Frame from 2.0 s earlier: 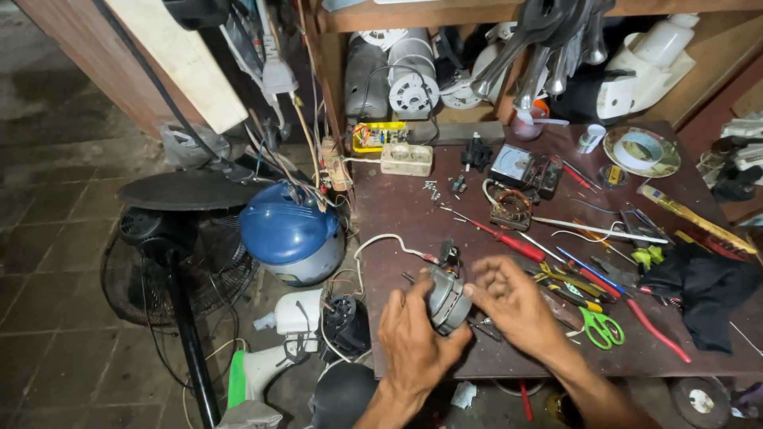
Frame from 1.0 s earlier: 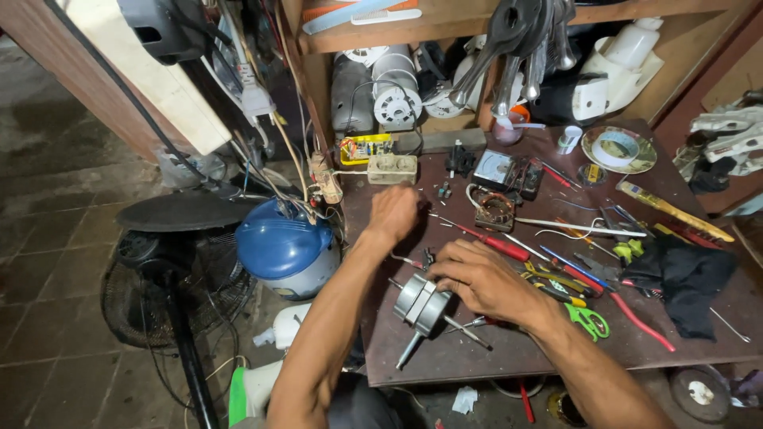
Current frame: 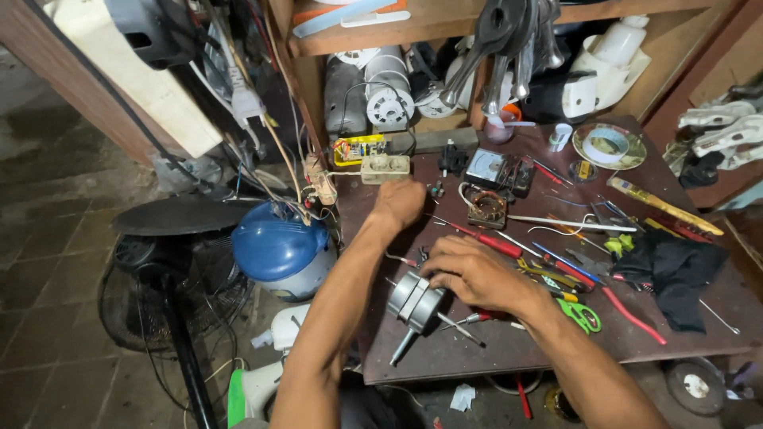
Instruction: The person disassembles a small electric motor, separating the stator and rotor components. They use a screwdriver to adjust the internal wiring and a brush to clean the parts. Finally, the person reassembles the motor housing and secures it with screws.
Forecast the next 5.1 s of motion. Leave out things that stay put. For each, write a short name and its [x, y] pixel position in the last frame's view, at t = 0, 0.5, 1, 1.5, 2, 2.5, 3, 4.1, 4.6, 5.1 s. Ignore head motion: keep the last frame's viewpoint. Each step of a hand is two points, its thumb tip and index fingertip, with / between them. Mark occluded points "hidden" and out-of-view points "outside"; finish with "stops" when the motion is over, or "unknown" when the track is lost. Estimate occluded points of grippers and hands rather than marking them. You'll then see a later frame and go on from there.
large red-handled screwdriver with thick shaft: [565, 268] [565, 268] [565, 268] [565, 268] [565, 268] [565, 268] [565, 268] [474, 302] stops
left hand: [419, 204]/[413, 200] [419, 272]/[414, 278] [430, 278]/[424, 278] [438, 306]/[415, 275] [431, 305]/[409, 270] [436, 301]/[416, 269] [436, 302]/[411, 268] [438, 309]/[414, 276] [440, 310]/[418, 276] [443, 310]/[423, 278]
right hand: [426, 285]/[424, 275] [435, 280]/[428, 272] [437, 278]/[432, 273] [431, 278]/[425, 271] [479, 262]/[471, 262] [567, 257]/[569, 250] [618, 285]/[585, 268] [483, 309]/[471, 298] [473, 312]/[466, 301] [462, 310]/[470, 310]

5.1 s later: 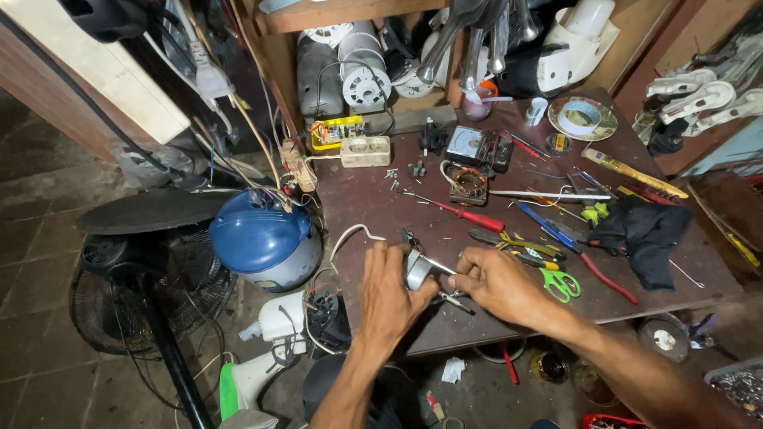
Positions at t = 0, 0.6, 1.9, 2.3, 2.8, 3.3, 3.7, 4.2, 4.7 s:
large red-handled screwdriver with thick shaft: [459, 275] [457, 273] [492, 293] [490, 296] [490, 297] [500, 288] [491, 277] [473, 289] [471, 283]
left hand: [432, 283]/[411, 254] [432, 285]/[412, 256] [433, 285]/[411, 256] [433, 285]/[412, 257] [434, 287]/[412, 257] [434, 290]/[407, 250] [435, 285]/[401, 238] [437, 281]/[412, 247] [435, 283]/[411, 244]
right hand: [451, 282]/[458, 282] [450, 280]/[454, 281] [446, 277]/[450, 277] [448, 273]/[450, 280] [444, 269]/[447, 280] [460, 252]/[459, 262] [490, 294]/[478, 254] [478, 300]/[461, 274] [477, 299]/[471, 276]

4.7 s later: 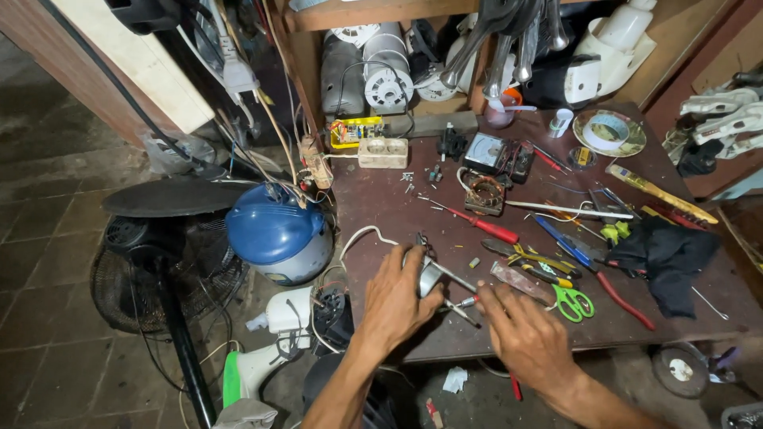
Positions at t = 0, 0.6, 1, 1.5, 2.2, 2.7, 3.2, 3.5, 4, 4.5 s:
large red-handled screwdriver with thick shaft: [479, 292] [479, 293] [469, 284] [490, 278] [514, 270] [514, 270] [514, 270] [514, 270] [514, 270] [524, 271]
left hand: [442, 289]/[421, 248] [445, 290]/[422, 248] [443, 285]/[425, 252] [444, 297]/[428, 252] [417, 312]/[387, 274] [415, 308]/[383, 272] [424, 307]/[388, 279] [421, 307]/[389, 282] [429, 311]/[392, 280] [414, 191]/[419, 191]
right hand: [484, 308]/[480, 285] [480, 301]/[488, 309] [467, 286]/[482, 313] [493, 279]/[496, 295] [415, 171]/[414, 170] [414, 213]/[417, 220] [420, 302]/[433, 302] [414, 295]/[423, 294] [435, 298]/[431, 284] [528, 276]/[523, 263]

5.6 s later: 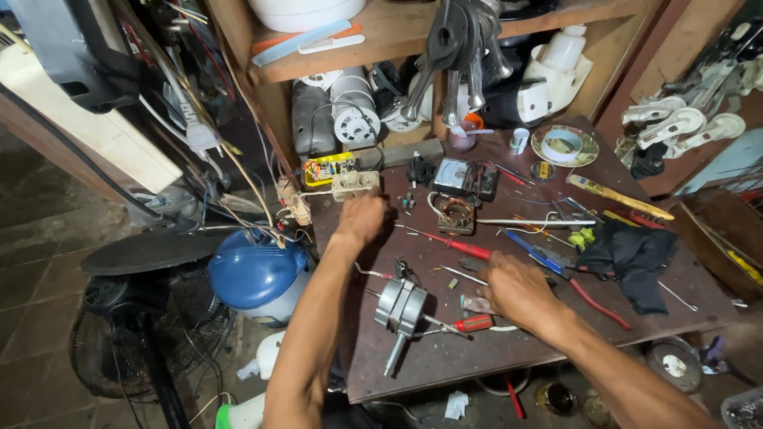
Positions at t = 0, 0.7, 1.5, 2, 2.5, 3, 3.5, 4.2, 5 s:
large red-handled screwdriver with thick shaft: [486, 284] [460, 338] [441, 349] [440, 348] [442, 345] [441, 348] [441, 349] [443, 348] [435, 342]
left hand: [380, 219]/[383, 219] [346, 284]/[353, 283] [380, 323]/[380, 314] [381, 324]/[381, 314] [380, 322]/[386, 320] [379, 323]/[383, 316] [380, 326]/[384, 317] stops
right hand: [488, 294]/[486, 289] [476, 339]/[460, 323] [436, 349]/[429, 337] [434, 349]/[426, 338] [439, 350]/[453, 350] [430, 352]/[437, 348] [427, 345]/[434, 347] [420, 352]/[432, 336] [426, 346]/[434, 345]

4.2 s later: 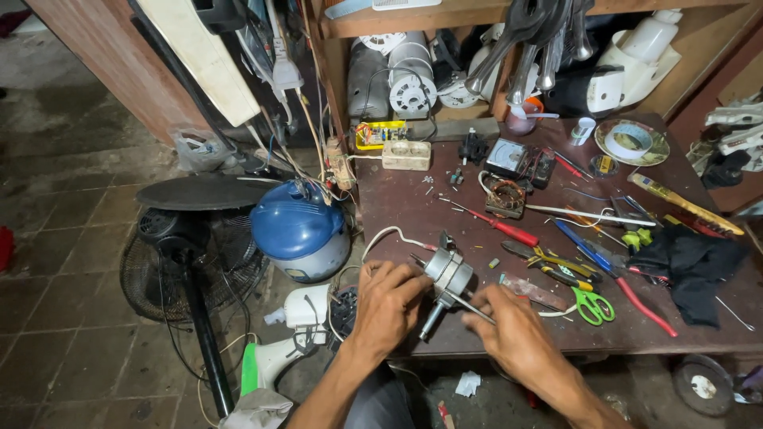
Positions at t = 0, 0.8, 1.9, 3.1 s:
large red-handled screwdriver with thick shaft: [486, 318] [479, 311] [553, 289] [492, 308]
left hand: [428, 290]/[431, 279] [426, 293]/[432, 277] [463, 312]/[423, 269] [452, 298]/[410, 251]
right hand: [462, 319]/[474, 306] [468, 314]/[475, 315] [551, 258]/[524, 244] [495, 337]/[469, 303]

